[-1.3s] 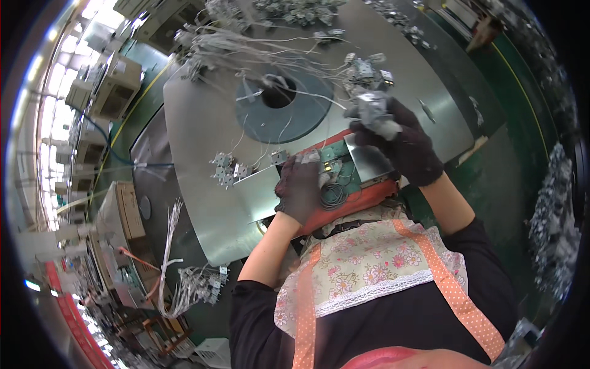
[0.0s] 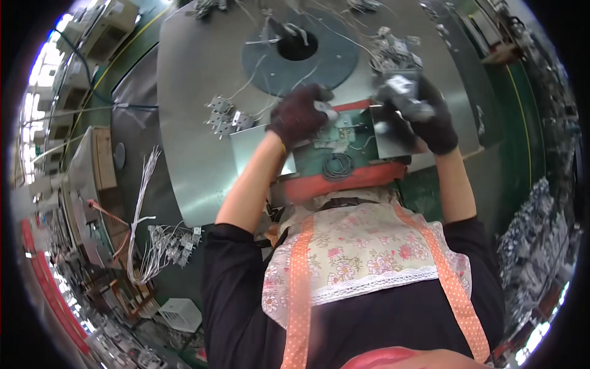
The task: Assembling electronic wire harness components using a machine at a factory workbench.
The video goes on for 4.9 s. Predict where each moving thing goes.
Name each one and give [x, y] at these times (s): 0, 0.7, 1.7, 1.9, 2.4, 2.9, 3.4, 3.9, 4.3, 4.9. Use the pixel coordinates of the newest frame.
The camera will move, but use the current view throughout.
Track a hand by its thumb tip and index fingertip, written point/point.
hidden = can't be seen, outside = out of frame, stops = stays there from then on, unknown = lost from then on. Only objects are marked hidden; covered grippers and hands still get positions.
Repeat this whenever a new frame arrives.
metal thermostat with capillary wire: [323, 108] [259, 94] [266, 115] stops
metal thermostat with capillary wire: [402, 90] [337, 132] [349, 122] [350, 121] [348, 120] [350, 121] [350, 124] [352, 121] [343, 122] [348, 125]
metal thermostat with capillary wire: hidden hidden [383, 79] [388, 80] [439, 90] [449, 132] [413, 108] [423, 108] [347, 155] [421, 122]
left hand: [335, 117]/[327, 100] [268, 101]/[261, 92] [336, 147]/[329, 120] [335, 148]/[328, 121] [335, 149]/[328, 122] [336, 146]/[331, 119] [336, 143]/[331, 120] [338, 143]/[331, 118] [338, 148]/[332, 123] [343, 132]/[340, 113]
right hand: [407, 108]/[393, 82] [346, 139]/[338, 128] [392, 100]/[380, 80] [393, 92]/[384, 70] [447, 103]/[433, 80] [443, 150]/[442, 95] [422, 101]/[394, 84] [429, 128]/[413, 87] [364, 160]/[356, 129] [428, 144]/[406, 105]

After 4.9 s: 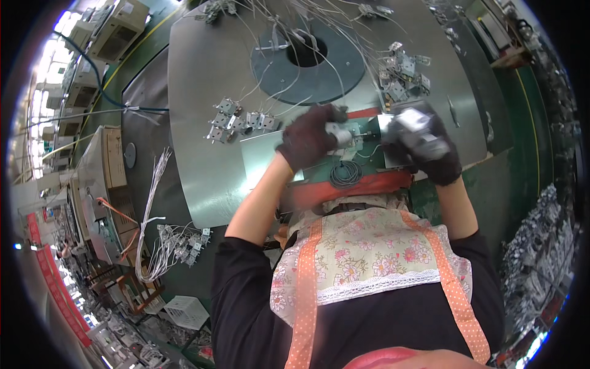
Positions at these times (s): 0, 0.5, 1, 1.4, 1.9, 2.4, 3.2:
metal thermostat with capillary wire: [339, 132] [254, 113] [273, 128] stops
metal thermostat with capillary wire: [414, 125] [339, 137] [332, 123] [325, 131] [319, 135] [314, 132] [320, 127]
metal thermostat with capillary wire: hidden hidden hidden hidden [413, 82] [437, 100] [425, 139]
left hand: [341, 137]/[339, 118] [262, 117]/[260, 111] [333, 150]/[334, 133] [339, 151]/[333, 128] [334, 158]/[324, 132] [331, 155]/[322, 129] [333, 150]/[327, 126]
right hand: [420, 148]/[399, 109] [352, 146]/[339, 134] [340, 165]/[332, 118] [376, 111]/[362, 87] [417, 95]/[404, 71] [438, 101]/[428, 76] [444, 137]/[413, 102]

